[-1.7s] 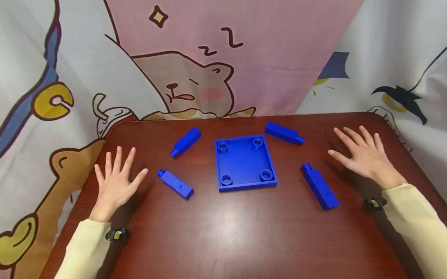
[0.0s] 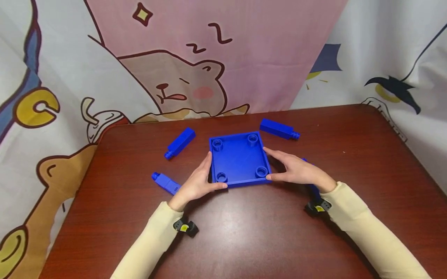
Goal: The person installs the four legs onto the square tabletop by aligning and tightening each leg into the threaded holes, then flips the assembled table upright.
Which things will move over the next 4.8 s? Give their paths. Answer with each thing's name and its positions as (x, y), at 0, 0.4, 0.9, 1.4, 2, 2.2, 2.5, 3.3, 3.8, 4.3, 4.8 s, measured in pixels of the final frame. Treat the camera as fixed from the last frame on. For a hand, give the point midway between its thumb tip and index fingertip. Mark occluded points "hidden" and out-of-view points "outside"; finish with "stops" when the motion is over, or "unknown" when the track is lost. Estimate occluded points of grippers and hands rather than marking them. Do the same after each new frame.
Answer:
blue threaded table leg: (279, 129) (279, 129) (279, 129) (279, 129) (277, 129) (277, 130) (277, 130) (276, 127) (273, 124) (263, 121) (253, 118)
right hand: (271, 163) (267, 160) (277, 143) (285, 122) (277, 123) (277, 125) (276, 126) (278, 121) (277, 116) (267, 113) (259, 110)

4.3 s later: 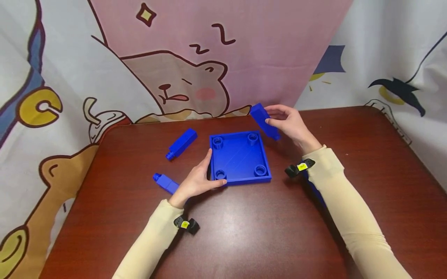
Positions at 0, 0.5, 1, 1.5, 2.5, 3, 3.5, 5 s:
blue threaded table leg: (265, 122) (256, 119) (249, 119) (249, 123) (255, 125) stops
right hand: (270, 114) (262, 111) (257, 111) (257, 116) (264, 123) (264, 112) stops

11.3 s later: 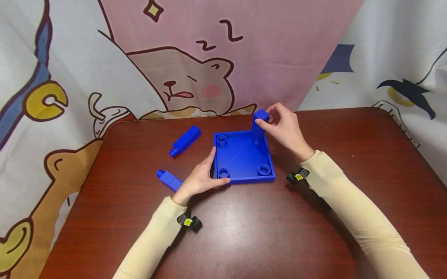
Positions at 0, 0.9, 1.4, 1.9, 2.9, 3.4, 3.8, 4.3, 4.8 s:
right hand: (267, 117) (264, 114) (262, 114) (262, 114) (269, 111) (281, 121) (293, 130) (306, 142) (316, 158)

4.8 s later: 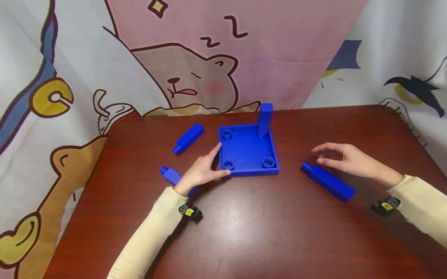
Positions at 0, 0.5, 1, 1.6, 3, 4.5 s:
blue threaded table leg: (328, 182) (328, 181) (329, 181) (330, 176) (290, 147) (270, 149)
right hand: (321, 157) (329, 176) (337, 180) (345, 174) (304, 139) (274, 146)

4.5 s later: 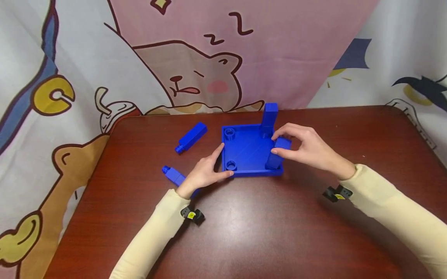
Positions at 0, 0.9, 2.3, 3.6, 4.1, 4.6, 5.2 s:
right hand: (279, 147) (284, 143) (288, 148) (281, 144) (283, 142) (281, 140) (281, 144)

